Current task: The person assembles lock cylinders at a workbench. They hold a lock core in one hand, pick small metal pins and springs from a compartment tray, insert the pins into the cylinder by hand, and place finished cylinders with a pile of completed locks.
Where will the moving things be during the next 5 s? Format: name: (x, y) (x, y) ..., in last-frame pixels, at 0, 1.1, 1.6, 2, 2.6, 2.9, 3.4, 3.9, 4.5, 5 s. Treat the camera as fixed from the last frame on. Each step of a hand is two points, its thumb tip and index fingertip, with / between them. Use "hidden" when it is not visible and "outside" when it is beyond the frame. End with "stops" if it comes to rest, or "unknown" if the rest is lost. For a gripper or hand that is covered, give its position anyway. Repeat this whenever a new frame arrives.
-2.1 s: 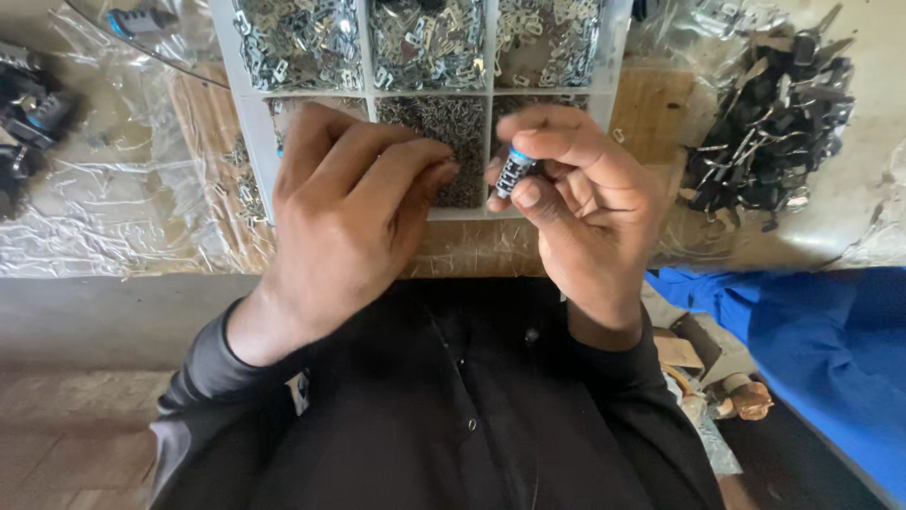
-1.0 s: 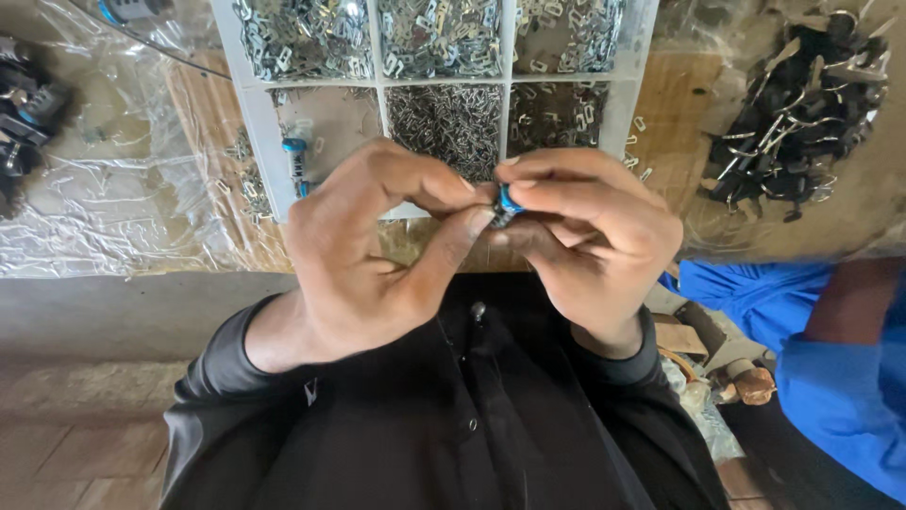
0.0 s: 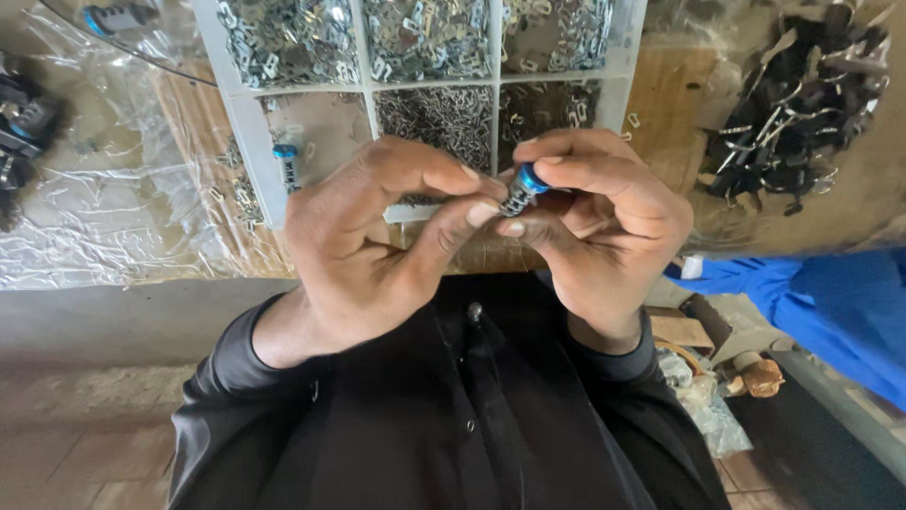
lock core with blue cap: (522, 190) (523, 171) (513, 191) (494, 198) (513, 171) (508, 179) (505, 189) (513, 176) (497, 183) (510, 175)
left hand: (486, 199)/(463, 177) (446, 160)/(451, 148) (483, 203)/(468, 174) (476, 203)/(452, 175) (439, 180)/(455, 149) (467, 185)/(441, 164) (486, 180)/(451, 173) (457, 189)/(460, 159) (474, 191)/(462, 155) (457, 184)/(453, 157)
right hand: (508, 216)/(544, 173) (504, 196)/(537, 153) (492, 212)/(523, 176) (486, 220)/(507, 182) (502, 197)/(534, 157) (504, 198)/(530, 159) (488, 206)/(522, 175) (499, 198)/(533, 166) (493, 202)/(513, 172) (501, 197)/(534, 161)

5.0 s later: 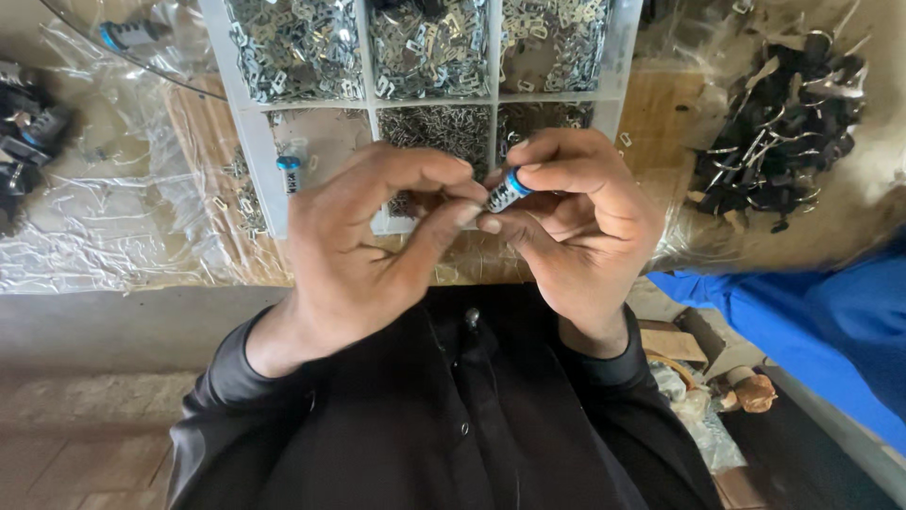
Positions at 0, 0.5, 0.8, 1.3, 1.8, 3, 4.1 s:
lock core with blue cap: (507, 190) (506, 185) (507, 188) (494, 223) (595, 335) (676, 240) (490, 337)
left hand: (456, 198)/(451, 173) (450, 185)/(446, 161) (462, 202)/(449, 187) (436, 167)/(392, 134) (617, 165)/(633, 118) (557, 288)/(575, 275) (432, 284)/(409, 234)
right hand: (498, 211)/(530, 177) (496, 209)/(525, 174) (504, 207)/(527, 181) (490, 246)/(517, 201) (573, 349)/(613, 331) (649, 264)/(715, 248) (484, 354)/(503, 330)

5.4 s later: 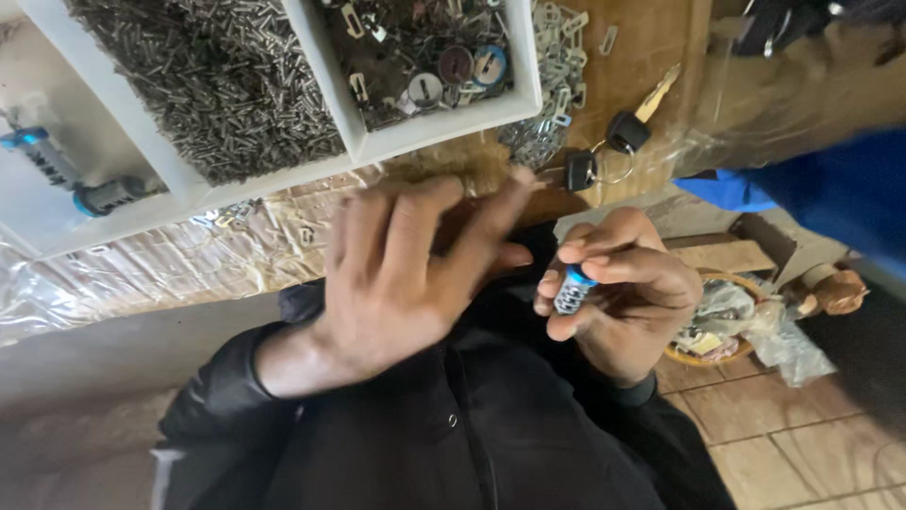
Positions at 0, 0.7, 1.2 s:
lock core with blue cap: (573, 289) (459, 302) (382, 357)
left hand: (503, 254)/(493, 192) (336, 318)/(331, 308) (336, 374)/(302, 347)
right hand: (554, 330)/(584, 272) (450, 343)/(458, 279) (379, 362)/(370, 339)

